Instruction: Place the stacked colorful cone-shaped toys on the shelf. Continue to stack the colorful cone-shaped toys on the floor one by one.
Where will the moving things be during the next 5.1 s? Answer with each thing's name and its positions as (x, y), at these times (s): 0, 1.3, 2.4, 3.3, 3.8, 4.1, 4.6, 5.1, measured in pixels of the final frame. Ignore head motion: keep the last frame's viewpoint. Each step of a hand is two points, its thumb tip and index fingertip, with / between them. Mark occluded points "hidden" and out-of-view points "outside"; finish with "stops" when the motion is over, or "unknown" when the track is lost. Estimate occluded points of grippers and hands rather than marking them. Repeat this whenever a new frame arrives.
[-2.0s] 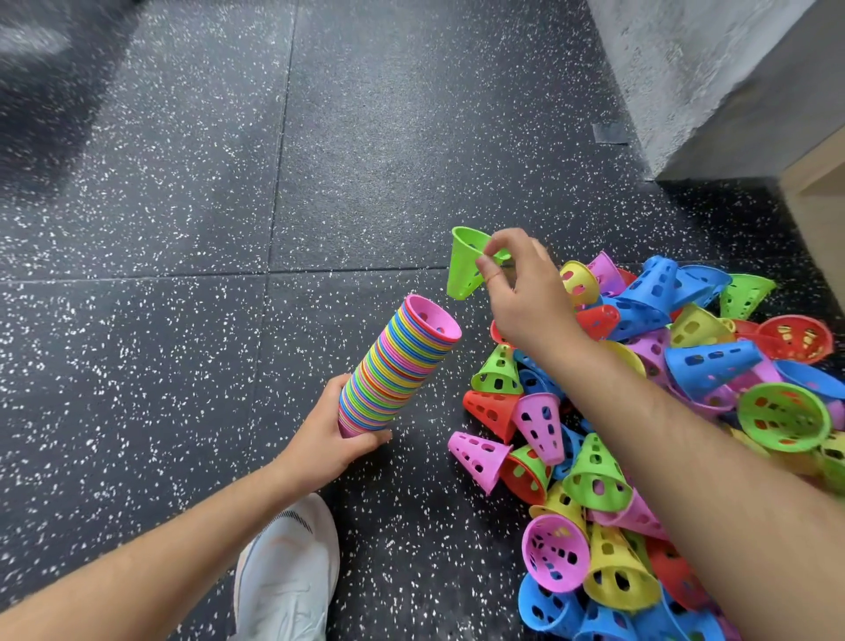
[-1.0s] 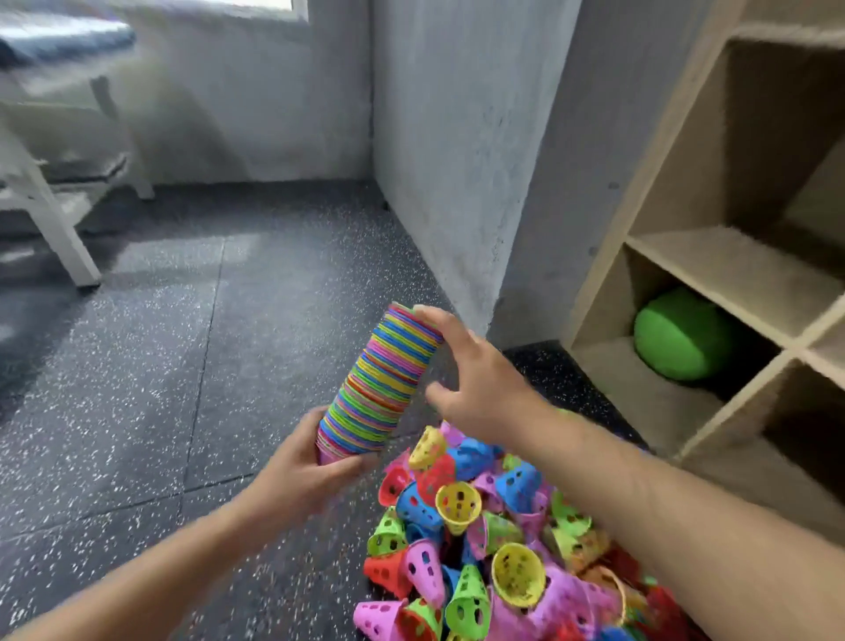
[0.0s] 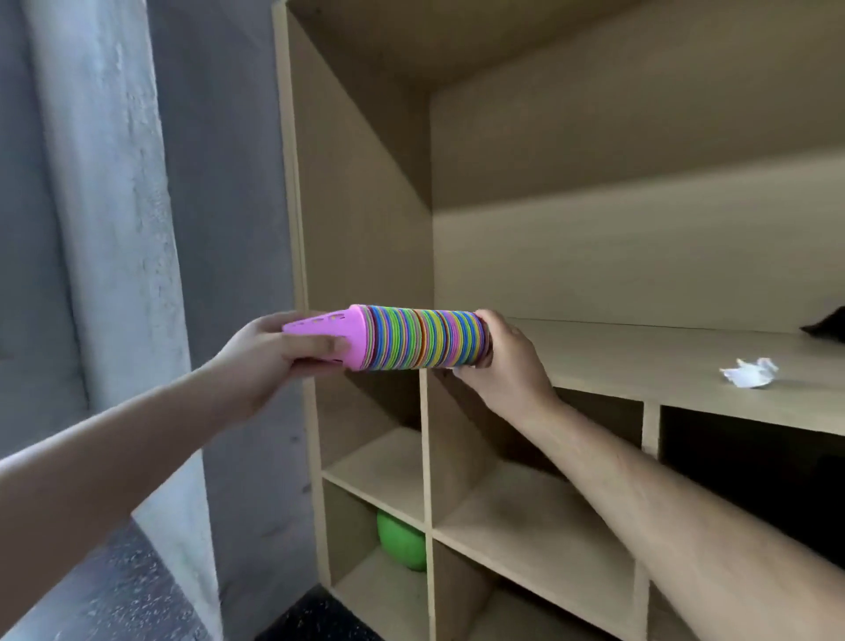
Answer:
tall stack of colorful cones: (396, 338) (549, 285) hidden hidden hidden hidden hidden hidden
left hand: (350, 357)/(345, 331) (492, 311)/(487, 308) outside outside outside outside outside outside
right hand: (456, 369)/(464, 330) (536, 347)/(534, 353) outside outside outside outside outside outside

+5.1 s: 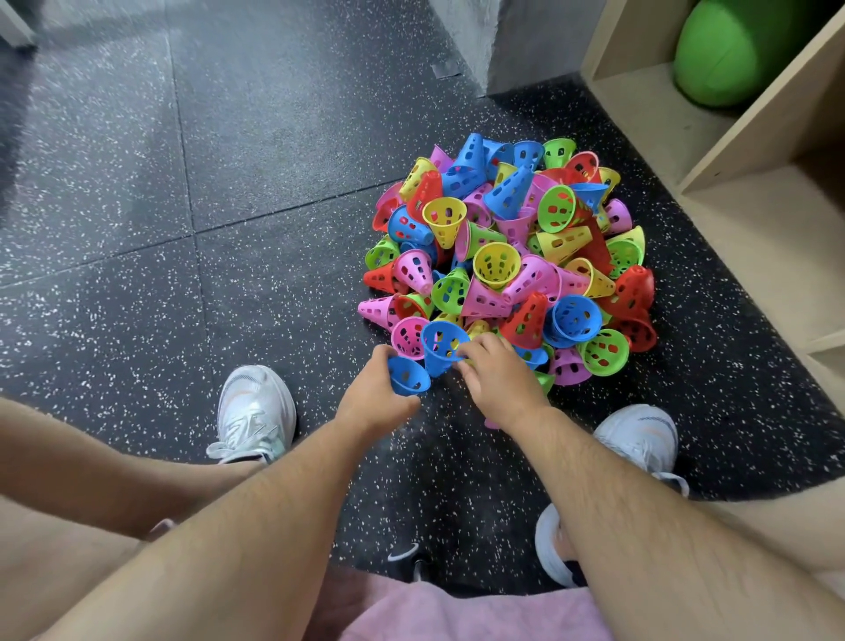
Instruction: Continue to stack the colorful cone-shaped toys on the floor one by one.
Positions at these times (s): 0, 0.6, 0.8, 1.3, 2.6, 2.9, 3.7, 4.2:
blue cone with colorful cones nested inside: (407, 377) (403, 360) (394, 363) (380, 364) (403, 366) (407, 378) (395, 374) (403, 360)
blue cone: (442, 346) (395, 344) (379, 353) (358, 350) hidden hidden hidden hidden
pink cone: (409, 337) (409, 337) (409, 337) (390, 331) (405, 366) (413, 382) (401, 372) (398, 352)
yellow cone: (478, 329) (478, 329) (478, 329) (478, 329) (478, 329) (449, 406) (444, 355) (417, 317)
left hand: (414, 397)/(401, 360) (422, 374)/(398, 330) (411, 377)/(382, 333) (384, 385)/(371, 345) (410, 385)/(394, 343) (408, 400)/(398, 351) (399, 399)/(386, 359) (415, 382)/(399, 342)
right hand: (458, 364)/(460, 354) (436, 350)/(420, 341) (421, 359)/(410, 344) (423, 357)/(411, 344) (439, 370)/(423, 360) (459, 404)/(449, 378) (440, 365)/(450, 323) (400, 330)/(430, 314)

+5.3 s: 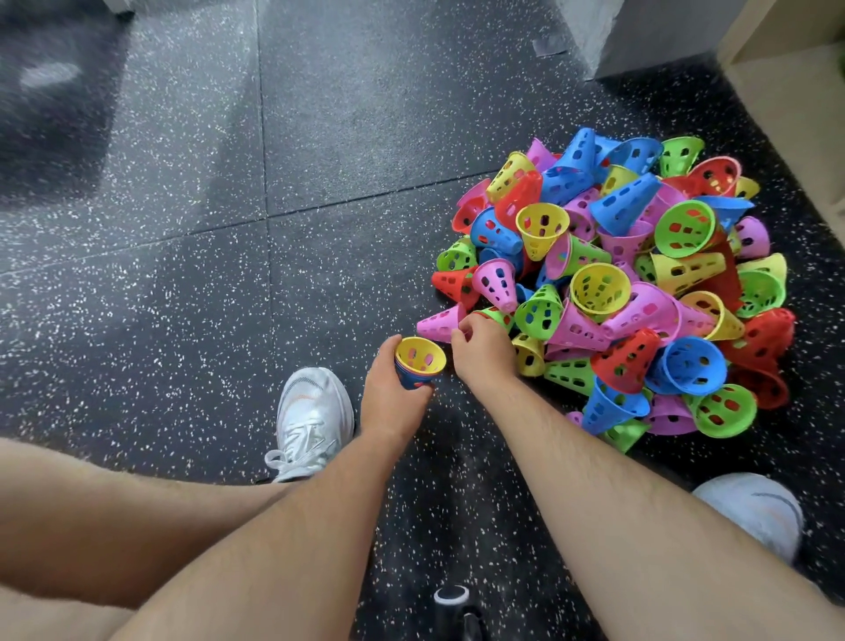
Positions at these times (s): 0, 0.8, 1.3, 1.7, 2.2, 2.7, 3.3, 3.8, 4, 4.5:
blue cone with colorful cones nested inside: (419, 363) (454, 367) (472, 363) (488, 352) (489, 350) (509, 367) (538, 447) (530, 436) (514, 431) (546, 427)
pink cone: (442, 325) (457, 361) (476, 356) (490, 346) (490, 343) hidden hidden hidden hidden hidden
green cone: (539, 313) (539, 313) (539, 313) (535, 312) (543, 307) (520, 365) (541, 443) (533, 432) (516, 428) hidden
pink cone: hidden hidden hidden (577, 458) (577, 458) (577, 458) (587, 454) (577, 456) (580, 425) (552, 420)
left hand: (427, 390)/(407, 341) (481, 392)/(450, 359) (502, 390)/(470, 349) (511, 380)/(485, 338) (515, 379)/(488, 333) (533, 401)/(514, 349) (545, 494)/(539, 427) (543, 488)/(528, 418) (529, 479)/(512, 412) (566, 481)/(549, 408)
right hand: (458, 328)/(459, 337) (487, 373)/(471, 367) (512, 355)/(503, 349) (543, 327)/(543, 308) (522, 319)/(560, 297) (511, 379)/(513, 357) (596, 483)/(608, 455) (606, 446)/(602, 440) (613, 424)/(607, 411) (586, 410)/(579, 407)

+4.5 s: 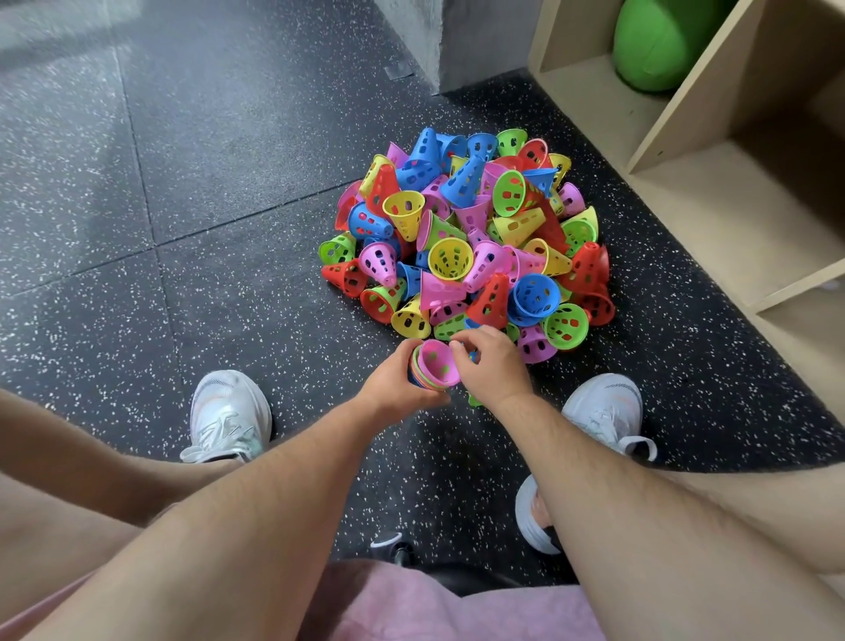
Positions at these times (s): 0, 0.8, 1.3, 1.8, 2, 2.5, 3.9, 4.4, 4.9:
blue cone with colorful cones nested inside: (430, 366) (423, 369) (407, 368) (417, 363) (428, 367) (418, 372) (390, 334) stops
pink cone: (438, 362) (426, 367) (409, 364) hidden hidden hidden hidden hidden hidden
blue cone: (476, 350) (464, 358) (429, 343) (421, 360) (431, 364) (420, 368) hidden hidden hidden
green cone: (485, 362) (485, 362) (488, 369) (491, 375) (492, 377) (467, 374) (384, 316) (388, 318) (392, 316)
pink cone: (440, 292) (440, 292) (440, 292) (440, 292) (440, 292) (440, 292) (434, 283) (436, 278) (418, 285)
left hand: (450, 402)/(433, 352) (441, 401)/(424, 359) (426, 399)/(406, 360) (436, 391)/(416, 354) (446, 397)/(427, 355) (436, 400)/(417, 362) (416, 354)/(388, 325) stops
right hand: (457, 343)/(453, 343) (478, 346)/(482, 337) (448, 336)/(444, 330) (449, 355)/(444, 355) (497, 357)/(518, 365) (481, 367)/(483, 375) (416, 306)/(412, 294) (425, 308)/(442, 287) (436, 296)/(434, 292)

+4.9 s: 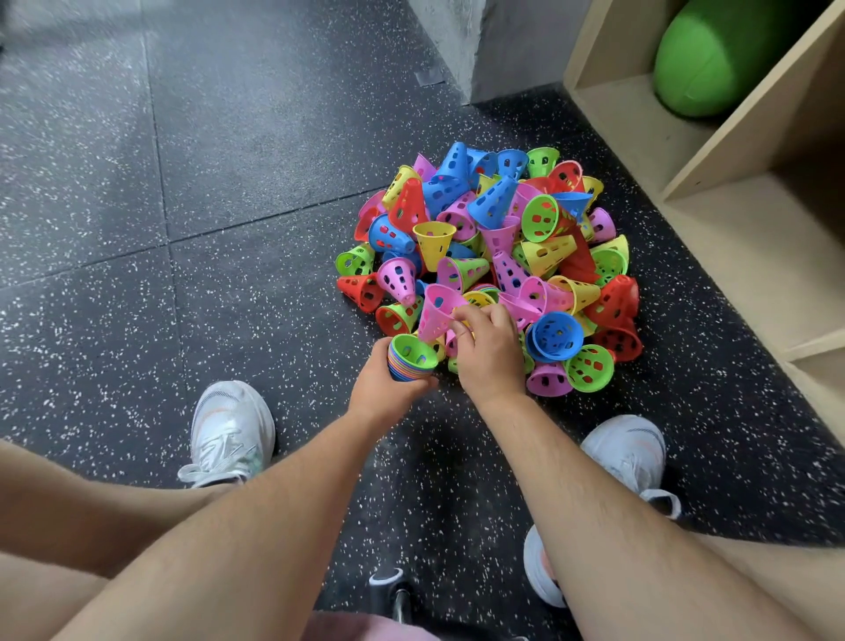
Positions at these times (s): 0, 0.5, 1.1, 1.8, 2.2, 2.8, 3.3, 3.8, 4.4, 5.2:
blue cone with colorful cones nested inside: (411, 358) (415, 354) (428, 357) (426, 358) (416, 362) (373, 414) (357, 403) (375, 382) (373, 358) (377, 354)
pink cone: (440, 311) (420, 348) (431, 350) (429, 353) hidden hidden hidden hidden hidden hidden
yellow cone: (478, 303) (478, 303) (483, 313) (449, 322) (424, 362) (374, 424) (356, 412) (373, 388) hidden hidden
red cone: (514, 336) (514, 336) (514, 336) (514, 336) (514, 336) (514, 336) (383, 478) (402, 355) (376, 354) (378, 349)
left hand: (435, 385)/(408, 348) (443, 380)/(414, 342) (454, 385)/(426, 342) (450, 385)/(424, 341) (437, 393)/(414, 353) (378, 457)/(368, 407) (373, 442)/(351, 396) (395, 416)/(375, 374) (392, 391)/(370, 353) (398, 380)/(374, 346)
right hand: (458, 324)/(456, 320) (452, 353)/(439, 346) (479, 355)/(472, 340) (475, 324)/(472, 316) (449, 370)/(432, 364) (446, 543)/(391, 477) (393, 503)/(395, 470) (398, 375)/(412, 373) (410, 338)/(408, 337) (415, 342)/(446, 319)

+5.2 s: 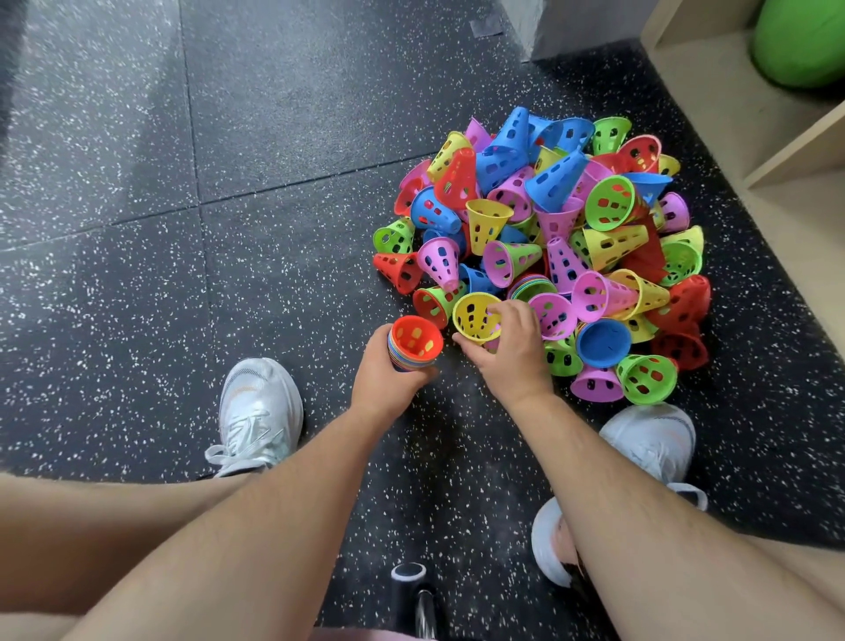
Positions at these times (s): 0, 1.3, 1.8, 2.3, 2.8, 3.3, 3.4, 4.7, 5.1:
blue cone with colorful cones nested inside: (415, 344) (375, 189) (391, 264) (386, 245) (384, 264) (337, 293) (323, 306) (340, 265) (381, 288)
yellow cone: (478, 317) (382, 175) (394, 255) (388, 235) (386, 253) hidden hidden hidden hidden
pink cone: (440, 262) (440, 262) (438, 263) (450, 277) (416, 195) (344, 289) (330, 304) (345, 265) hidden
red cone: (399, 271) (399, 271) (399, 271) (399, 271) (399, 271) (399, 271) (399, 271) (338, 215) (387, 281)
left hand: (436, 374)/(412, 335) (386, 243)/(374, 182) (406, 305)/(391, 253) (403, 282)/(386, 234) (398, 303)/(386, 255) (356, 332)/(339, 282) (342, 344)/(323, 300) (356, 302)/(341, 258) (394, 328)/(379, 281)
right hand: (457, 335)/(493, 311) (448, 202)/(397, 152) (459, 260)/(454, 252) (433, 250)/(433, 249) (439, 178)/(436, 174) (384, 263)/(372, 259) (388, 268)/(376, 272) (353, 196)/(355, 201) (409, 274)/(395, 253)

